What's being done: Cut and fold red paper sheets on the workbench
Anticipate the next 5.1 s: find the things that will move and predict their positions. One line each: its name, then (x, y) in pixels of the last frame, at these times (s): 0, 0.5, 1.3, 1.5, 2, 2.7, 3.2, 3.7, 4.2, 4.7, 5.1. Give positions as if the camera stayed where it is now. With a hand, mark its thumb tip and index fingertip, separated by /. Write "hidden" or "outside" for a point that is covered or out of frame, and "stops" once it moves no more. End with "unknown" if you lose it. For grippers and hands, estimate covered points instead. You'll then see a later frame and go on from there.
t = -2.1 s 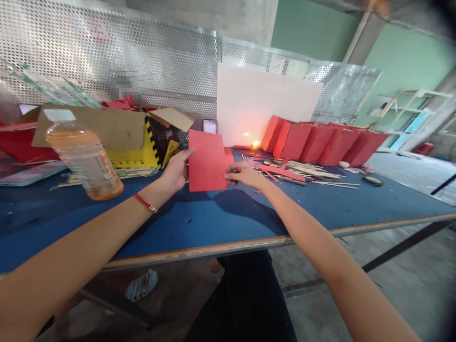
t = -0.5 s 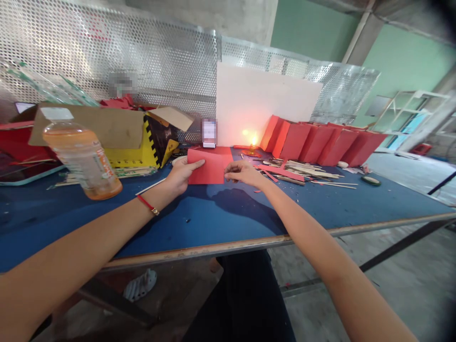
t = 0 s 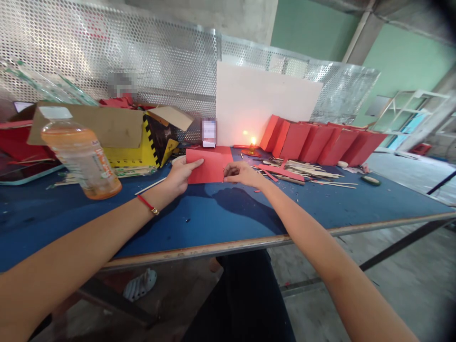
right hand: (224, 181)/(225, 178) (223, 176)/(230, 176) (225, 172)/(228, 175) (225, 170)/(227, 173) (225, 172)/(227, 177) (227, 171)/(227, 174) (230, 171)/(229, 173) stops

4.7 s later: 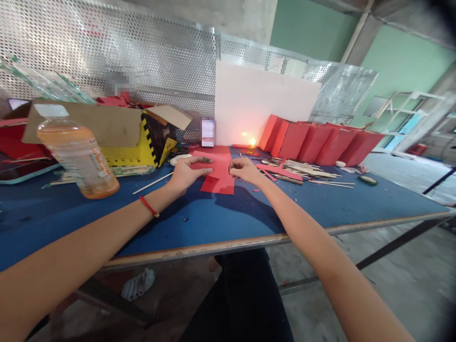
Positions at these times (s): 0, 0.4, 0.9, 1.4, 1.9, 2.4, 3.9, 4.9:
stack of red paper sheets: (213, 164) (213, 165) (214, 166) (216, 168) (218, 177) (219, 176) (216, 153) (204, 149)
left hand: (215, 170)/(211, 162) (215, 170)/(211, 163) (215, 172)/(212, 164) (215, 172)/(211, 164) (216, 181)/(213, 177) (214, 188)/(214, 176) (208, 153)/(219, 162) (214, 167)/(211, 161)
right hand: (231, 172)/(231, 175) (229, 170)/(228, 174) (230, 172)/(229, 175) (237, 170)/(238, 173) (234, 180)/(232, 169) (231, 174)/(232, 162) (227, 164)/(227, 153) (227, 173)/(228, 177)

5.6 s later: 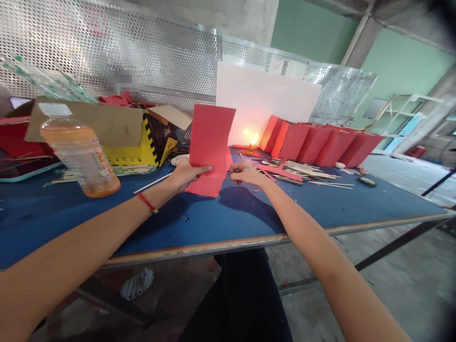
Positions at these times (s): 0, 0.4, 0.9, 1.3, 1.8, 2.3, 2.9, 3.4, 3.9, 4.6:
stack of red paper sheets: (211, 143) (209, 140) (213, 145) (213, 145) (214, 149) (214, 149) (212, 152) (209, 175) (208, 175) (197, 149)
left hand: (215, 168)/(202, 165) (216, 169)/(204, 165) (218, 171)/(212, 165) (217, 171)/(211, 166) (217, 173)/(212, 167) (218, 173)/(212, 167) (215, 175)/(209, 168) (208, 178)/(199, 166) unknown
right hand: (231, 178)/(234, 179) (228, 170)/(228, 173) (230, 170)/(230, 173) (232, 172)/(234, 174) (231, 172)/(230, 173) (232, 172)/(231, 174) (233, 169)/(228, 163) (231, 168)/(235, 168) (222, 170)/(226, 170) (220, 168)/(219, 164)

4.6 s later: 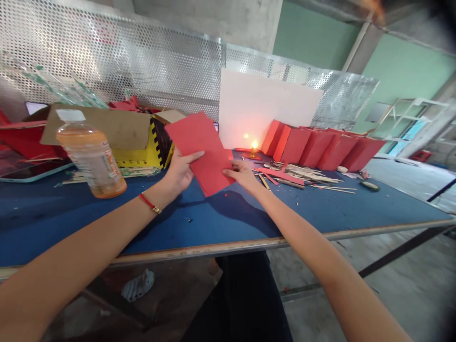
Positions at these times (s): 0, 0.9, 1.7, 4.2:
stack of red paper sheets: (202, 153) (219, 172) (219, 170) (220, 167)
left hand: (205, 153)/(195, 141) (211, 163)/(206, 156) (212, 168)/(209, 161) (213, 169)/(208, 163)
right hand: (223, 171)/(223, 167) (232, 166)/(235, 162) (231, 167)/(236, 166) (234, 164)/(235, 163)

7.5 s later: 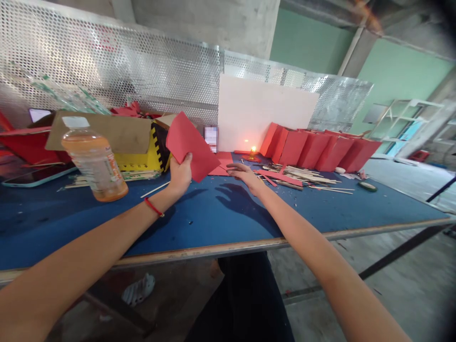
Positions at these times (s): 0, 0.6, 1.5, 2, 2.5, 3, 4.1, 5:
stack of red paper sheets: (191, 148) (208, 157) (211, 163) (216, 160) (229, 153) (227, 154) (213, 162) (212, 165)
left hand: (193, 150)/(186, 149) (213, 160)/(207, 156) (214, 160)/(211, 160) (217, 169)/(213, 169) (214, 171)/(207, 174) (208, 163)/(205, 172) (217, 172)/(212, 168) (213, 164)/(212, 164)
right hand: (228, 173)/(227, 168) (224, 173)/(225, 175) (219, 181)/(223, 183) (226, 177)/(231, 179) (231, 171)/(235, 173) (230, 172)/(234, 173) (224, 176)/(230, 178) (220, 183)/(223, 184)

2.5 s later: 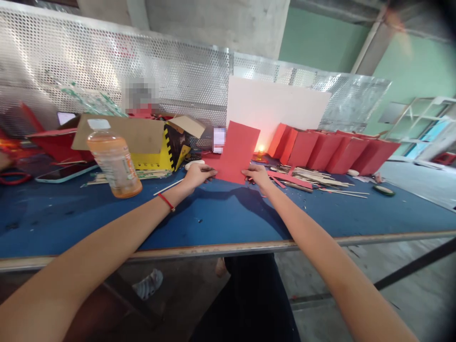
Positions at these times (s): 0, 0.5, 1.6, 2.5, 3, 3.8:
stack of red paper sheets: (237, 153) (235, 154) (222, 162) (220, 165) (217, 171) (216, 165)
left hand: (222, 171)/(216, 174) (217, 162)/(213, 172) (226, 172)/(221, 168) (222, 164)/(221, 164) (217, 159)/(219, 161) (218, 159)/(217, 160)
right hand: (239, 171)/(243, 173) (238, 172)/(242, 173) (232, 176)/(238, 178) (229, 182)/(231, 183) (228, 187)/(231, 188) (227, 187)/(233, 190)

